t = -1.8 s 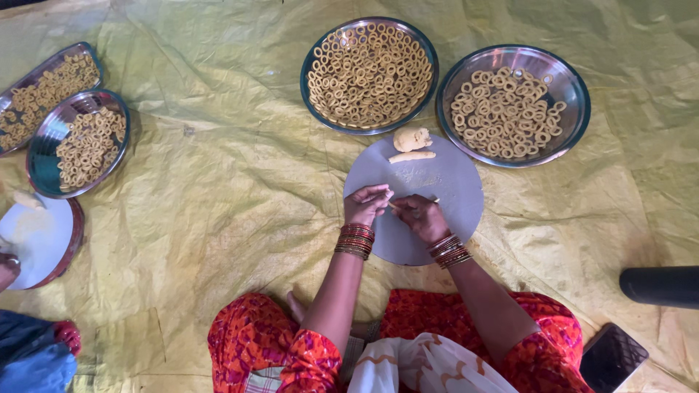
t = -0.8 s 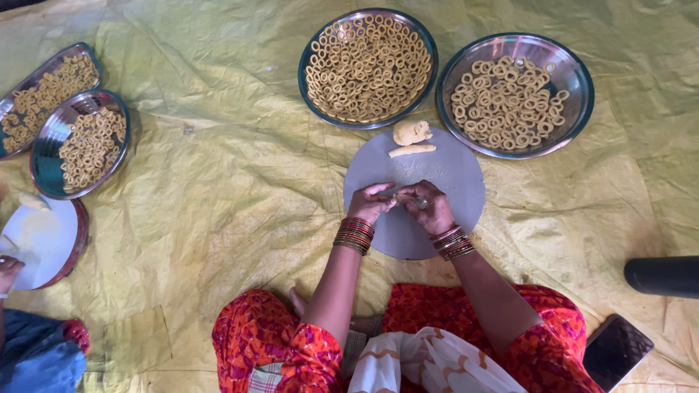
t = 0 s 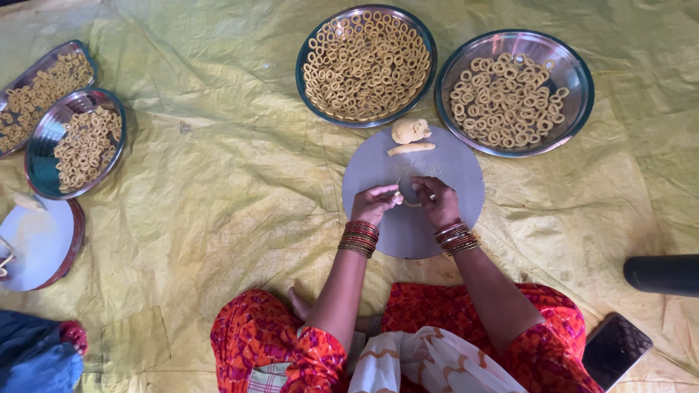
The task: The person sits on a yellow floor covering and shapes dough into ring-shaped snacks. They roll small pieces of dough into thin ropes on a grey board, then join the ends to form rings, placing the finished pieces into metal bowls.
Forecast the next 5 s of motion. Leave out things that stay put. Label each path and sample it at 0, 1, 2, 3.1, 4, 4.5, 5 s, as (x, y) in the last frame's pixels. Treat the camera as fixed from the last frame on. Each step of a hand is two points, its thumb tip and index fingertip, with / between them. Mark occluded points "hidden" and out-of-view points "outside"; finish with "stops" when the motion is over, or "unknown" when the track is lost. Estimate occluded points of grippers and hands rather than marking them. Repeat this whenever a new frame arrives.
left hand: (397, 200)/(399, 185) (393, 196)/(396, 185) (392, 199)/(389, 196) (397, 186)/(391, 178) (395, 193)/(394, 182) (397, 195)/(396, 184) (398, 186)/(399, 180)
right hand: (417, 189)/(413, 179) (411, 195)/(405, 194) (419, 208)/(412, 203) (404, 202)/(402, 192) (421, 185)/(420, 178) (415, 187)/(409, 187) (421, 191)/(415, 185)

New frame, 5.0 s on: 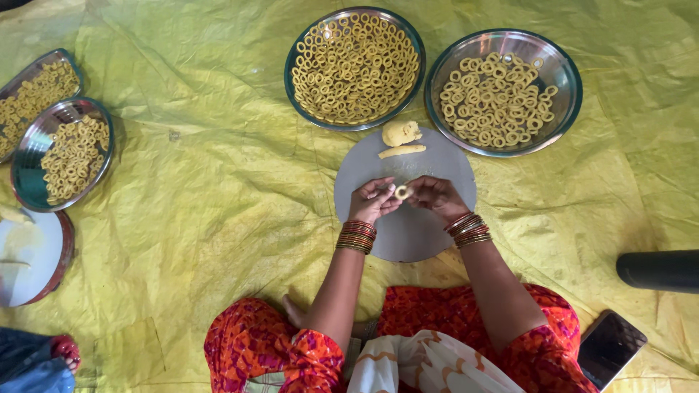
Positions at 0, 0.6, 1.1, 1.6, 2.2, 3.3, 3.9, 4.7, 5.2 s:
thin dough strand: (403, 192) (417, 192) (418, 190) (411, 177) (404, 186) (405, 191) (410, 190) hidden hidden
left hand: (391, 188)/(392, 181) (406, 186)/(411, 179) (411, 196)/(408, 191) (398, 178)/(402, 174) (401, 182)/(400, 174) (403, 189)/(403, 180) (399, 183)/(406, 177) (399, 207)/(387, 193) (386, 239)/(363, 202)
right hand: (415, 192)/(408, 186) (428, 207)/(435, 188) (434, 186)/(435, 182) (425, 187)/(421, 183) (411, 192)/(406, 184) (427, 190)/(419, 178) (426, 186)/(417, 177) (498, 162)/(492, 144) (433, 191)/(436, 168)

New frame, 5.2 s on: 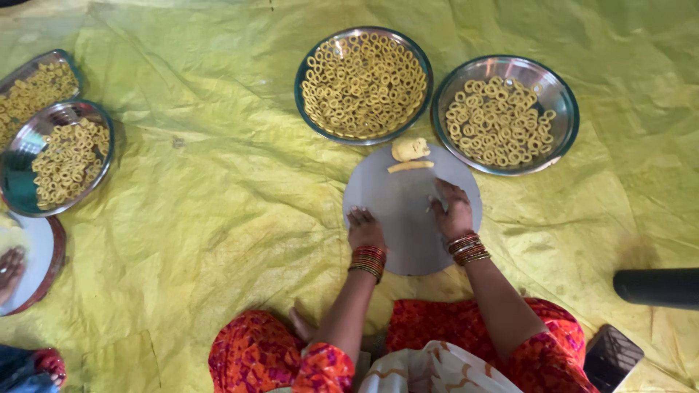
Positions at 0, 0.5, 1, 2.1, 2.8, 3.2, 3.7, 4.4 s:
short thick dough log: (411, 166) (406, 178) (415, 258) (399, 176) (401, 169) stops
dough rope piece: hidden hidden hidden (436, 214) hidden hidden hidden (442, 188)
left hand: (384, 248)/(363, 211) (396, 248)/(371, 206) (412, 260)/(410, 246) (399, 179)/(386, 163) (405, 276)/(383, 205) (403, 256)/(382, 206) (396, 273)/(380, 204) (403, 242)/(391, 205)
right hand: (435, 202)/(439, 181) (417, 191)/(418, 179) (419, 263)/(413, 247) (438, 218)/(442, 211) (414, 236)/(440, 202) (424, 185)/(457, 160) (436, 162)/(475, 141) (434, 190)/(467, 164)

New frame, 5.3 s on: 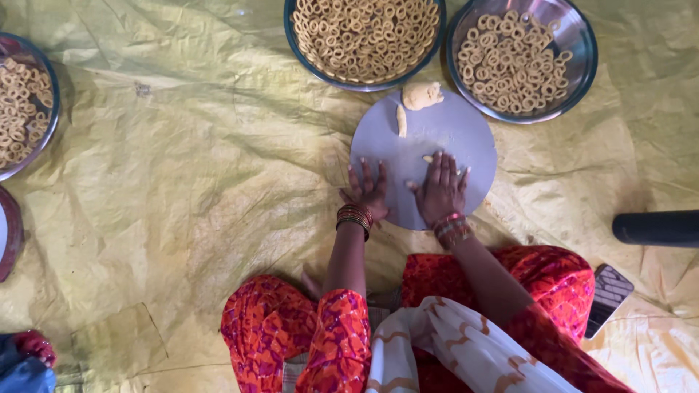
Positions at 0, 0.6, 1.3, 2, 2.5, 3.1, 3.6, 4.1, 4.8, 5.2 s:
dough rope piece: (433, 159) (440, 133) hidden hidden hidden (440, 182) (435, 163) (430, 145) (430, 155) (430, 167)
left hand: (390, 217)/(383, 163) (401, 222)/(382, 162) stops
right hand: (408, 180)/(441, 151) (434, 133)/(471, 109) (417, 132)/(450, 105) (401, 125)/(407, 108) (406, 182)/(424, 147) (397, 199)/(409, 170) (407, 154)/(412, 138) (408, 149)/(437, 119) (429, 155)/(464, 128) (410, 196)/(446, 168)

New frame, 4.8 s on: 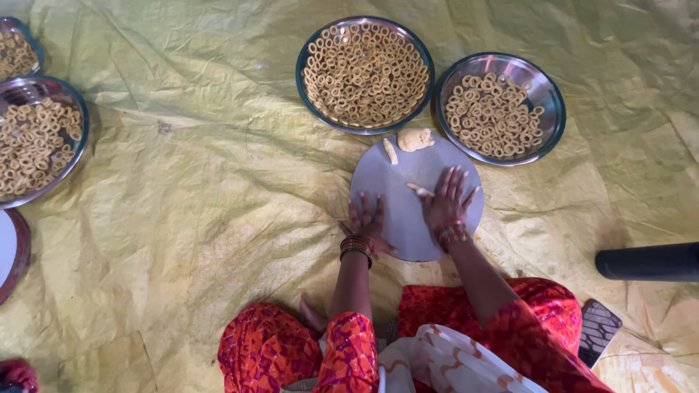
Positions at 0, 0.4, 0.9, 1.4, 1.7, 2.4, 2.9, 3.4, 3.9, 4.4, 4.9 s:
dough rope piece: (422, 190) (422, 201) (426, 193) (425, 181) (422, 205) (423, 216) (430, 207) (430, 200) (427, 217) (424, 214) (432, 193)
left hand: (396, 255)/(380, 195) (399, 254)/(379, 195) (398, 256)/(381, 197) (400, 255)/(381, 195) (398, 256)/(381, 196) (397, 255)/(380, 198) (356, 253)/(347, 233) (373, 258)/(369, 229) (367, 258)/(370, 232) (371, 264)/(369, 242) (368, 264)/(368, 235)
right hand: (420, 190)/(451, 167) (404, 228)/(436, 203) (412, 211)/(442, 187) (412, 183)/(442, 161) (400, 229)/(426, 200) (403, 246)/(423, 216) (385, 198)/(411, 174) (384, 188)/(410, 164) (385, 235)/(400, 202) (384, 242)/(413, 210) (401, 199)/(433, 172)

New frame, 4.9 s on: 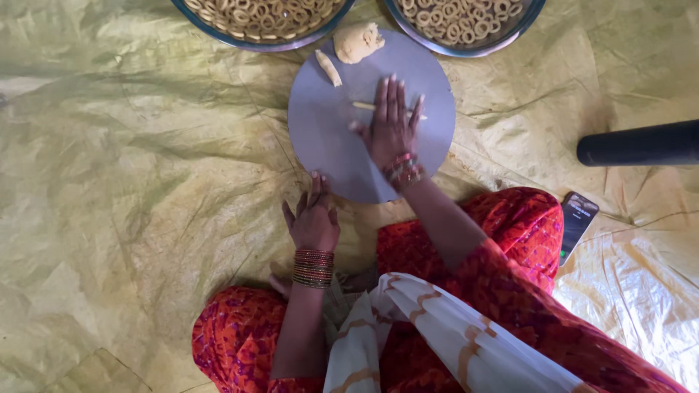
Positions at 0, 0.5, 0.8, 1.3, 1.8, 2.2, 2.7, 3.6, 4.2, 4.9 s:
dough rope piece: (389, 110) (394, 92) (390, 115) (394, 120) (394, 102) (392, 133) (393, 115) (393, 119) (391, 129) (392, 132)
left hand: (331, 211)/(323, 179) (340, 203)/(326, 170) (339, 197)/(327, 162) (340, 196)/(328, 163) (341, 193)/(330, 164) (342, 191)/(330, 161) (340, 191)/(331, 162) (341, 193)/(327, 165) (341, 189)/(328, 163) (348, 193)/(328, 164)
right hand: (353, 126)/(386, 81) (361, 95)/(395, 52) (356, 159)/(381, 113) (424, 123)/(423, 115) (338, 131)/(353, 81) (348, 182)/(360, 138) (354, 132)/(377, 88) (364, 150)/(385, 109) (364, 173)/(385, 128) (371, 167)/(394, 123)

